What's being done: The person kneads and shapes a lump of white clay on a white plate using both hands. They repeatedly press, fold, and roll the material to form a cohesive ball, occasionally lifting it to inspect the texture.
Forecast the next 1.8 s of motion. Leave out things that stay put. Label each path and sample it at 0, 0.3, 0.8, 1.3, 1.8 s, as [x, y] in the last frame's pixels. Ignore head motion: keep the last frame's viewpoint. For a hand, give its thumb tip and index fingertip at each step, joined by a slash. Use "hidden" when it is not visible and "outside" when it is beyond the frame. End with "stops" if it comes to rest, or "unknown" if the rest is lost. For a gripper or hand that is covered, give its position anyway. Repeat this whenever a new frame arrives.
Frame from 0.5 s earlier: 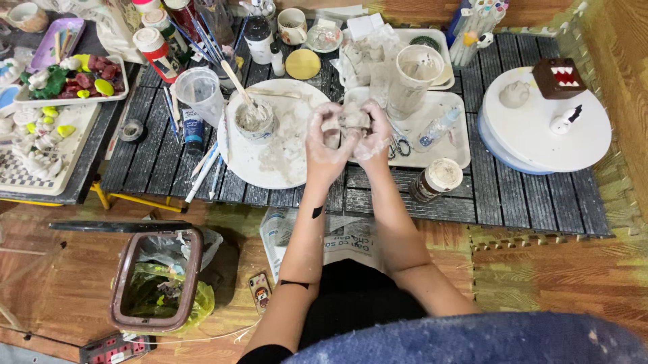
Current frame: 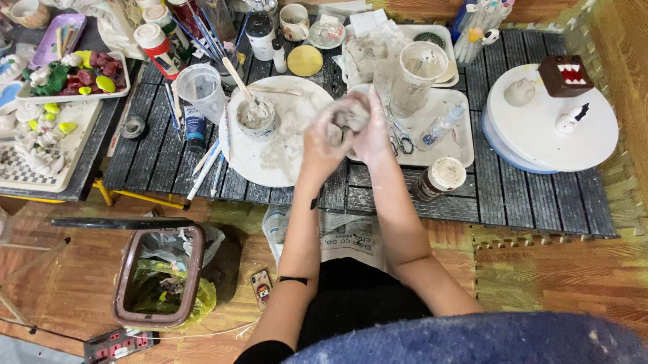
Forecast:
lump of white clay: [348, 119] [372, 118] [353, 103] [304, 132] [304, 132]
left hand: [349, 129]/[350, 102] [336, 124]/[337, 105] [259, 125]/[255, 116] [280, 137]/[282, 129] [314, 151]/[310, 139]
right hand: [375, 87]/[354, 93] [399, 90]/[381, 108] [358, 93]/[354, 90] [324, 119]/[325, 106] [366, 134]/[366, 129]

